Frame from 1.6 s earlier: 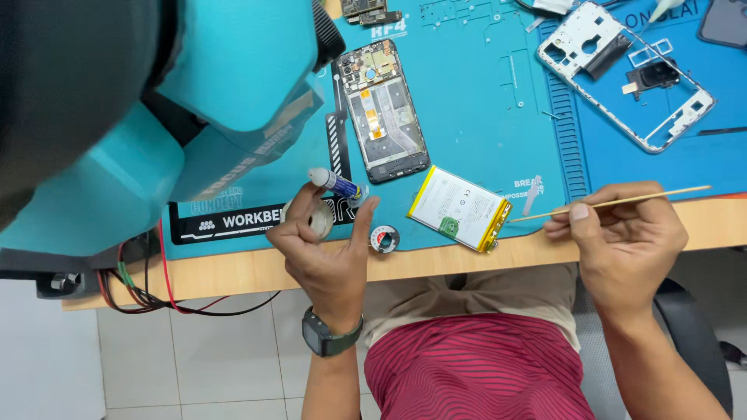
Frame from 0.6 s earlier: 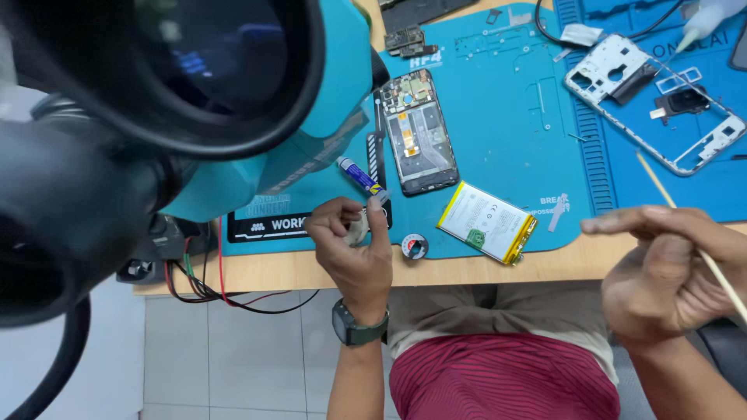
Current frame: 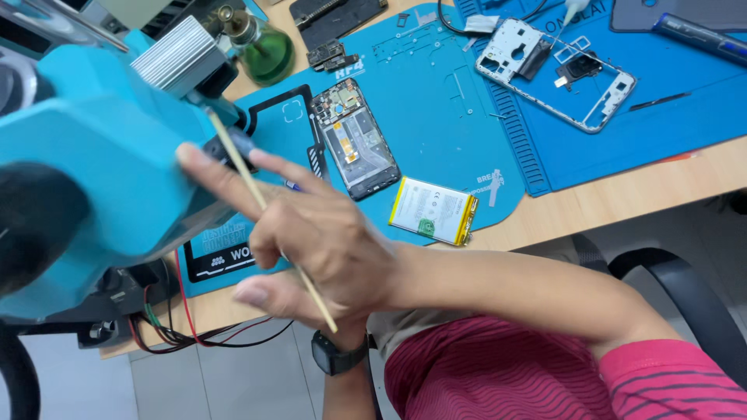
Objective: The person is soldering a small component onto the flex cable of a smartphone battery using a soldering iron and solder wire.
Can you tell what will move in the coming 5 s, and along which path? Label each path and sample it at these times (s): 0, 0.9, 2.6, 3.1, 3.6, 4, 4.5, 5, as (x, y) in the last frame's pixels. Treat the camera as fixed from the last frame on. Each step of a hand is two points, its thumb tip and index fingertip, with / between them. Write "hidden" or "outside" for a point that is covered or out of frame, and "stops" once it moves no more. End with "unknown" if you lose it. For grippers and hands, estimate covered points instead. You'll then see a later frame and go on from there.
thin wooden stick: (271, 219) (530, 121) stops
teal stereo microscope: (105, 175) (122, 194) (122, 194) hidden hidden hidden hidden hidden
soldering iron: hidden hidden (640, 174) (600, 210) (597, 248) (590, 247) (583, 246) (577, 243)
left hand: (337, 252)/(343, 237) (404, 226)/(413, 236) (465, 228)/(470, 242) (461, 246)/(469, 257) (471, 247)/(476, 258) stops
right hand: (240, 291)/(275, 264) (437, 257)/(442, 238) (663, 194)/(663, 183) (618, 203)/(608, 210) (606, 231)/(577, 244) (598, 246)/(579, 251) (596, 248)/(565, 252) (587, 242)/(548, 249)

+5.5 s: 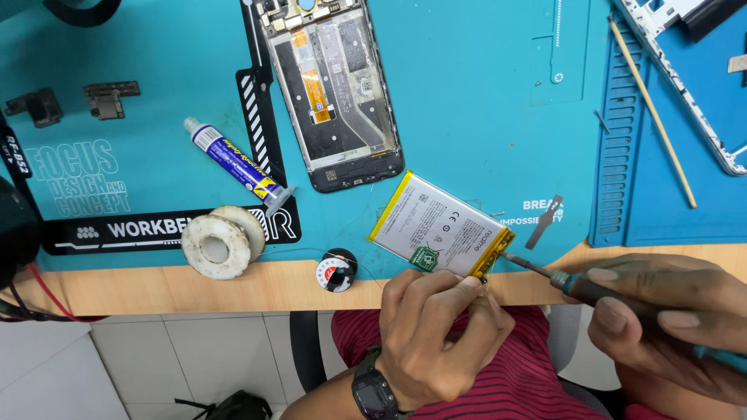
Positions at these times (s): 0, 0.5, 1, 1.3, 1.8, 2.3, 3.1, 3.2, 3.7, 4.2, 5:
left hand: (486, 296)/(485, 315) (487, 294)/(486, 315) (487, 295)/(488, 312) (485, 292)/(485, 313) (487, 291)/(483, 309) (489, 292)/(483, 310) (486, 293)/(482, 306) (488, 295)/(482, 307) (485, 289)/(482, 301) stops
right hand: (633, 301)/(589, 289) (639, 301)/(590, 288) (640, 298)/(592, 283) (601, 312)/(631, 306) (599, 305)/(595, 287) (605, 297)/(584, 275) (625, 295)/(594, 299) (619, 305)/(589, 313) (617, 312)/(593, 306) (648, 285)/(615, 283) (611, 303)/(603, 304)

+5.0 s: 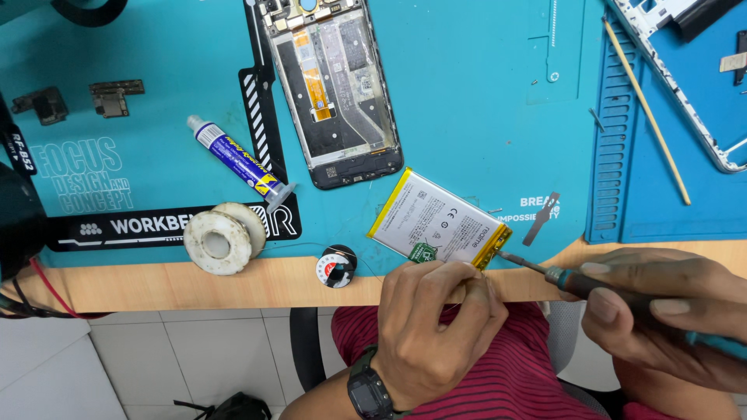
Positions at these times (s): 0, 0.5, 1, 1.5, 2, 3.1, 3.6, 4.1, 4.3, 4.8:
soldering iron: (610, 295) (609, 296) (617, 296) (678, 271) (683, 171) (672, 196) (616, 205) (609, 202) (610, 201) (671, 243)
left hand: (486, 283)/(481, 295) (491, 283)/(482, 290) (489, 285)/(483, 291) (483, 354)/(471, 362) (353, 262)/(335, 237) (462, 280)/(433, 335) (504, 280)/(475, 312) (481, 309)/(499, 299) (490, 301)/(465, 339) (495, 277)/(470, 332)
right hand: (608, 299)/(600, 301) (602, 296)/(598, 290) (617, 287)/(595, 292) (673, 240)/(665, 265) (730, 261)/(683, 202) (687, 230)/(647, 198) (538, 269)/(576, 265) (533, 266)/(577, 253) (533, 267)/(583, 253) (745, 308)/(692, 258)

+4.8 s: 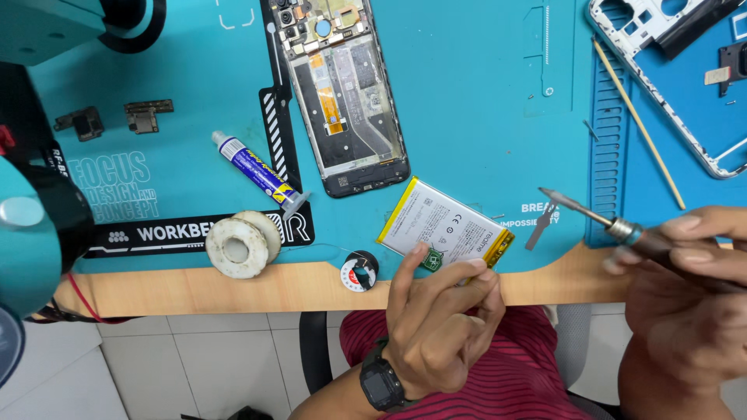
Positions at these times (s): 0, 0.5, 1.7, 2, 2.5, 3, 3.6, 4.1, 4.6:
soldering iron: (665, 253) (654, 305) (616, 306) (620, 308) (616, 309) (613, 307) (615, 306) (625, 307) (616, 307)
right hand: (738, 315)/(687, 268) (642, 298)/(686, 308) (588, 308)/(627, 307) (597, 302)/(636, 310) (589, 307)/(628, 311) (588, 307)/(624, 310) (589, 301)/(624, 316) (603, 293)/(614, 302) (590, 303)/(627, 309)

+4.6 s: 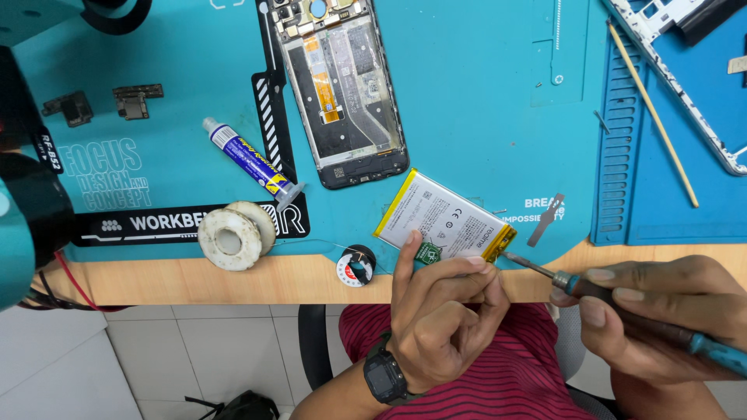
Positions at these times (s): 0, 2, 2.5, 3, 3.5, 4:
left hand: (497, 283)/(465, 331) (498, 279)/(472, 308) (497, 283)/(471, 316) (495, 291)/(470, 319) (493, 284)/(473, 320) (493, 288)/(470, 325)

